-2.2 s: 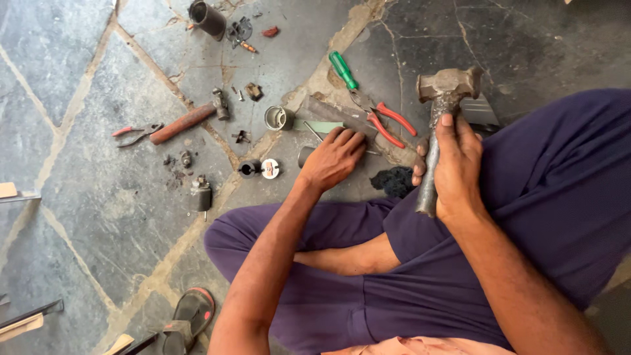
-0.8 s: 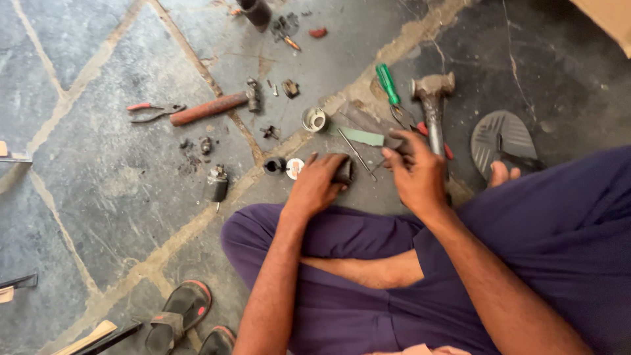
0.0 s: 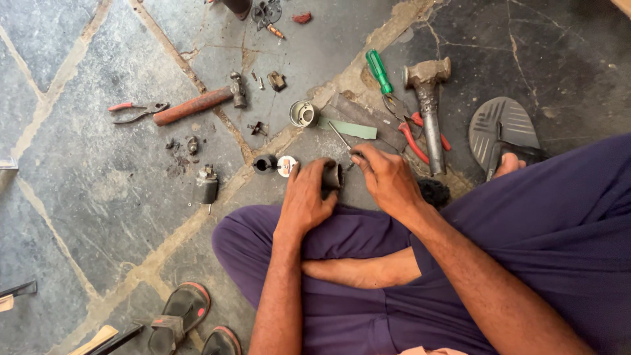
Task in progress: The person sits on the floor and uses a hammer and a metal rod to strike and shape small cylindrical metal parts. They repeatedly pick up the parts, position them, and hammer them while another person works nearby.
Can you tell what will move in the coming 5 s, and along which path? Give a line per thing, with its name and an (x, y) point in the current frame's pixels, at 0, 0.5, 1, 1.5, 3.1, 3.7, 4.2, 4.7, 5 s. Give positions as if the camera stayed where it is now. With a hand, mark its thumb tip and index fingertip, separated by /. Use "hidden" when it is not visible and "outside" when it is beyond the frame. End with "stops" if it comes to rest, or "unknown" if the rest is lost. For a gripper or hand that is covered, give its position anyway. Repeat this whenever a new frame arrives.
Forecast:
metal-handled hammer: (429, 104) (429, 104) (429, 104) (429, 104) hidden hidden (420, 125) (375, 172) (357, 182)
dark metal cylinder housing: (330, 177) (330, 176) (331, 175) (328, 177) hidden hidden hidden (329, 188) (329, 190)
left hand: (334, 195)/(329, 161) (336, 195)/(329, 156) (336, 190)/(332, 157) (334, 186)/(331, 158) (328, 216)/(336, 192) outside (335, 198)/(339, 184) (330, 191)/(332, 183) (331, 193)/(332, 184)
right hand: (354, 159)/(356, 151) (352, 161)/(354, 155) (348, 167)/(347, 159) (341, 171)/(337, 160) (314, 187)/(303, 171) unknown

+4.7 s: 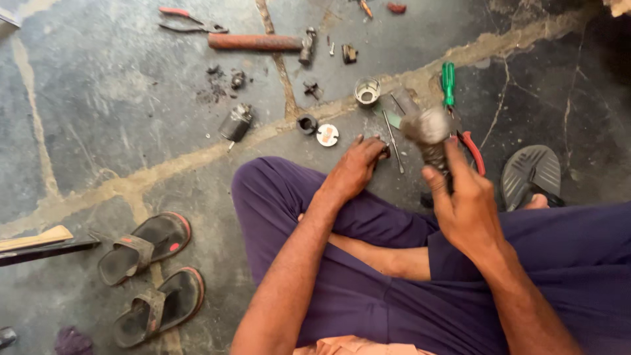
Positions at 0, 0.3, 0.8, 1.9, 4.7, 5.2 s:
metal-handled hammer: (434, 150) (410, 156) (455, 154) (427, 164) hidden hidden
left hand: (380, 156)/(384, 150) (381, 158)/(386, 150) (382, 154)/(384, 147) (382, 156)/(386, 147) outside outside
right hand: (428, 170)/(447, 138) (411, 172)/(426, 145) (454, 167)/(470, 141) (427, 178)/(442, 151) unknown

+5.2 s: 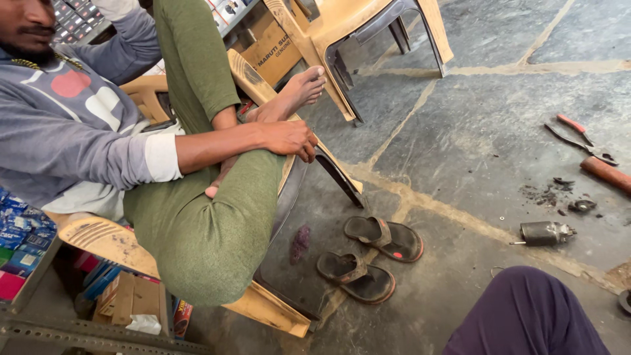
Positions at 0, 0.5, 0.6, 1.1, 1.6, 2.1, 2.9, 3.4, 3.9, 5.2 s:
dark metal cylinder housing: hidden hidden hidden (618, 345) (625, 353) outside outside outside outside outside
short metal pin: hidden hidden hidden (630, 334) outside hidden hidden hidden hidden outside
left hand: (304, 105)/(330, 71) (422, 153)/(435, 129) (543, 261)/(562, 241) outside (630, 348)/outside outside outside outside outside outside

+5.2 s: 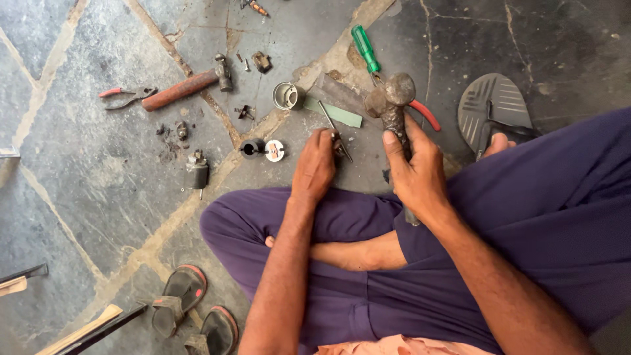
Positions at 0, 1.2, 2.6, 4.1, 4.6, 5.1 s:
metal-handled hammer: (393, 121) (384, 129) (388, 131) (351, 157) (387, 132) (381, 134)
short metal pin: (334, 136) (326, 139) (322, 137) hidden (318, 137) (322, 139)
right hand: (386, 133)/(389, 109) (380, 145)/(393, 112) (385, 146)/(393, 112) (351, 174)/(359, 137) (386, 151)/(400, 116) (379, 149)/(391, 115)

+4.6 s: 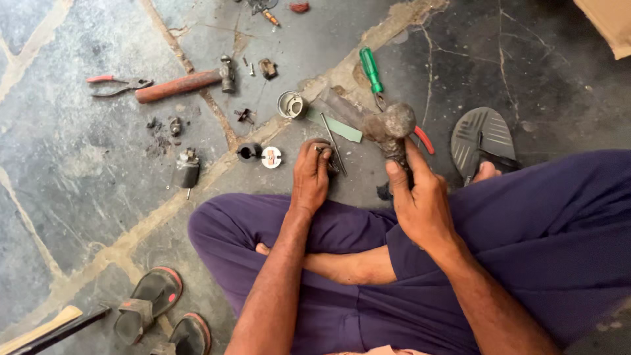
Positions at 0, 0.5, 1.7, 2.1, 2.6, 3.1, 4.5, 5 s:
metal-handled hammer: (392, 148) (388, 148) (370, 152) (397, 144) (378, 154) (371, 149) (395, 155) (395, 151)
dark metal cylinder housing: (329, 163) (336, 162) (333, 161) (334, 162) (333, 161) (338, 162) (339, 171) (341, 165)
short metal pin: (320, 149) (325, 150) hidden (327, 149) (329, 149) hidden (336, 154) (343, 153)
left hand: (325, 151)/(328, 148) (333, 153)/(336, 152) (336, 160)/(331, 153) (333, 154)/(333, 152) (334, 157)/(332, 152) (341, 162)/(337, 153) stops
right hand: (391, 165)/(404, 135) (386, 162)/(397, 133) (371, 171)/(375, 142) (395, 159)/(398, 133) (377, 167)/(389, 140) (363, 169)/(368, 144) (393, 163)/(390, 140) (392, 165)/(392, 136)

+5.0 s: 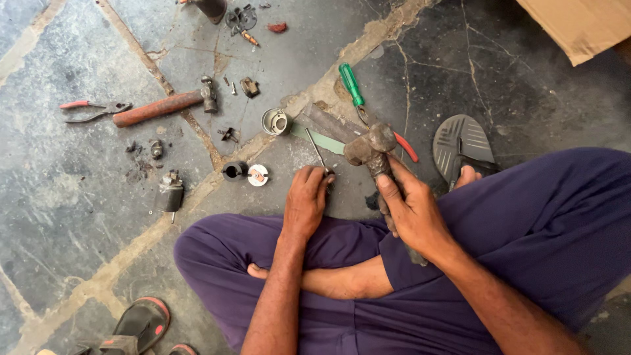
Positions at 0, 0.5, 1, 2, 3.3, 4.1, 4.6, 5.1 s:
metal-handled hammer: (380, 167) (371, 174) (365, 181) (364, 179) (381, 162) (379, 151) hidden hidden
dark metal cylinder housing: (326, 183) (325, 181) (329, 182) (333, 183) (315, 176) hidden hidden hidden
short metal pin: (327, 172) (324, 170) (331, 171) (334, 179) (311, 168) hidden hidden hidden
left hand: (330, 179)/(326, 171) (327, 175)/(322, 169) (332, 178)/(329, 170) (330, 183)/(332, 169) (319, 174)/(317, 160) (314, 184)/(310, 177) unknown
right hand: (379, 180)/(375, 152) (371, 187)/(368, 161) (366, 204)/(371, 177) (367, 191)/(368, 158) (384, 178)/(385, 149) (377, 177)/(376, 148) unknown

